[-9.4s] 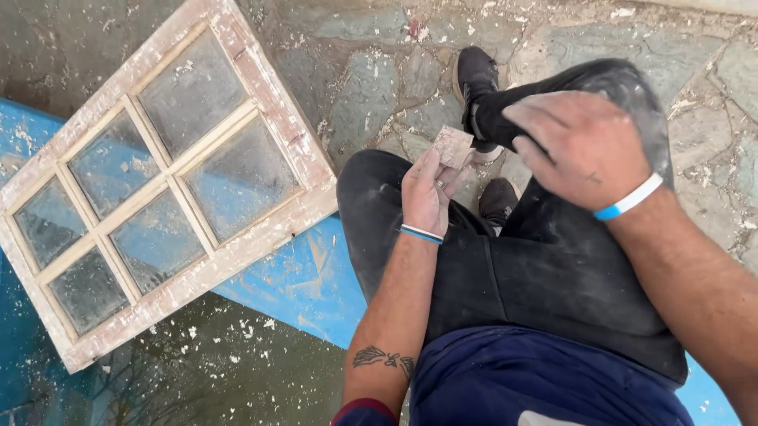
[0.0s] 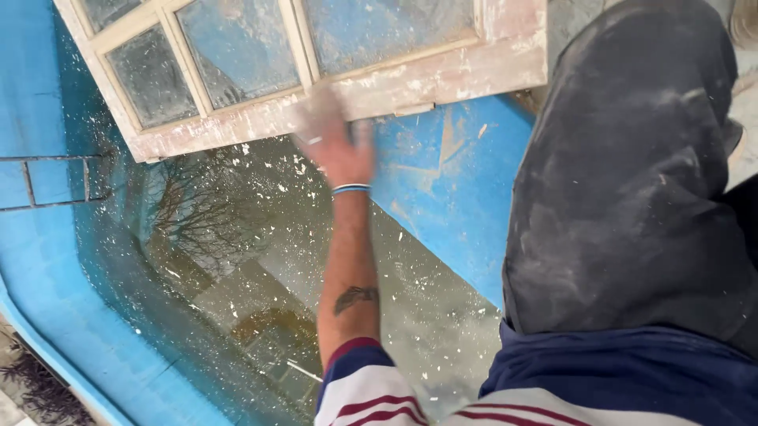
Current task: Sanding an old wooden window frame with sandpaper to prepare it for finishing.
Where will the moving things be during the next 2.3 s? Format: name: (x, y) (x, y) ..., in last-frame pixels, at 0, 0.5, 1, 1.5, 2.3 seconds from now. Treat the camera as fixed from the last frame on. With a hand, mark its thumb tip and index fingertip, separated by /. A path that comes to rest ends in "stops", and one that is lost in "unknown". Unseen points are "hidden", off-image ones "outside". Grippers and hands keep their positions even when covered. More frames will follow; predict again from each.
small worn beige sandpaper scrap: hidden (367, 89) (477, 157) outside outside
left hand: (370, 122)/(333, 92) (377, 112)/(375, 90) (461, 186)/(460, 169) outside outside

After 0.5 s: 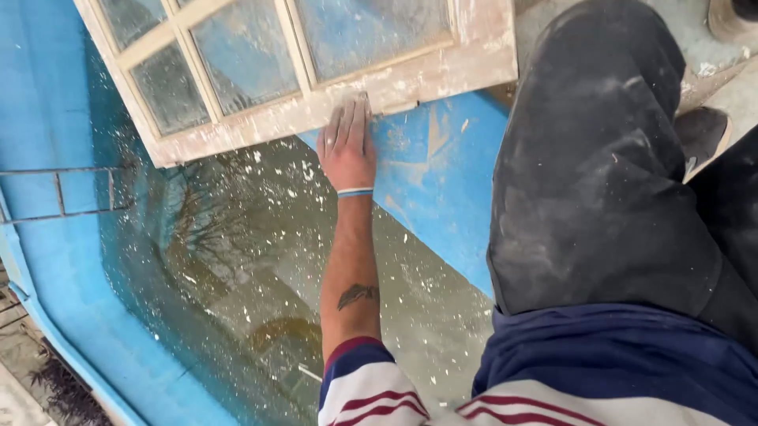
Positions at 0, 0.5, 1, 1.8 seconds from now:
small worn beige sandpaper scrap: (356, 102) (450, 154) (720, 209) outside
left hand: (366, 121)/(364, 102) (437, 180)/(437, 165) (672, 251)/(681, 221) (749, 261)/outside

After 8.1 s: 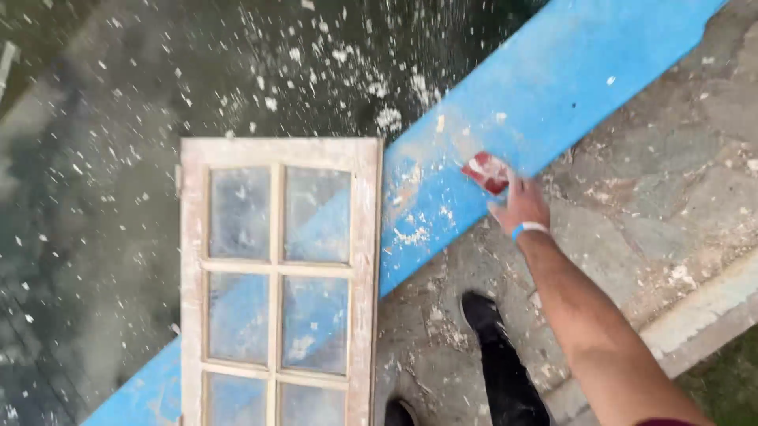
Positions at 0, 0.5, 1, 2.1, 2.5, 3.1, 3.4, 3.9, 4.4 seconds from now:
red sandpaper sheet with printed tan backing: (487, 173) (475, 242) outside outside outside outside outside outside outside
right hand: (495, 212)/(511, 187) (498, 232)/(462, 232) outside/(400, 409) outside outside outside outside outside outside

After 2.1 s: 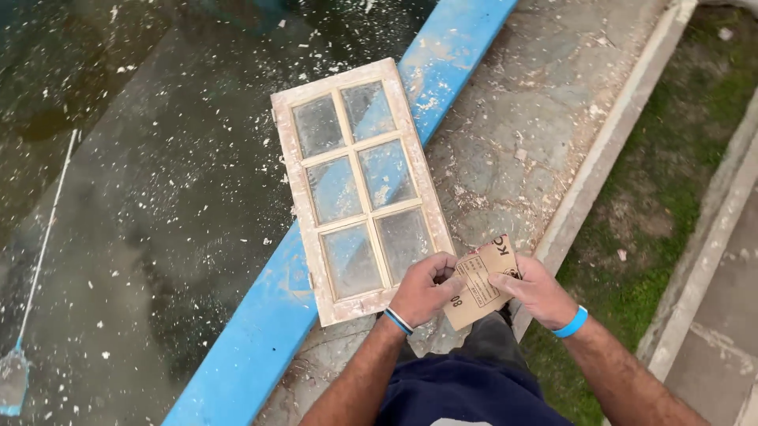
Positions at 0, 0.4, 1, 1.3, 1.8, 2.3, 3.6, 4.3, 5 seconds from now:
red sandpaper sheet with printed tan backing: (480, 282) (501, 381) outside outside outside outside outside outside outside
left hand: (461, 282)/(460, 273) (488, 371)/(487, 361) outside outside outside outside outside outside outside
right hand: (497, 276)/(486, 268) (524, 377)/(514, 370) outside outside outside outside outside outside outside

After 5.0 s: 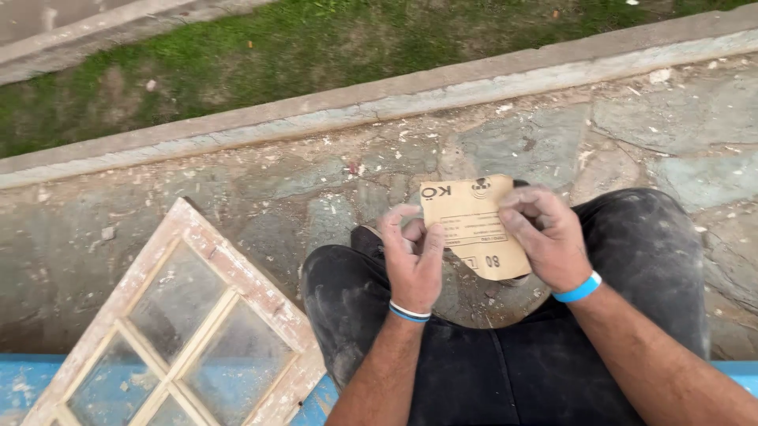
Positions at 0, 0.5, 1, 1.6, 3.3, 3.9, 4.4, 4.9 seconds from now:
red sandpaper sheet with printed tan backing: (475, 225) hidden hidden (448, 208) (449, 233) (432, 227) (407, 255) (383, 343)

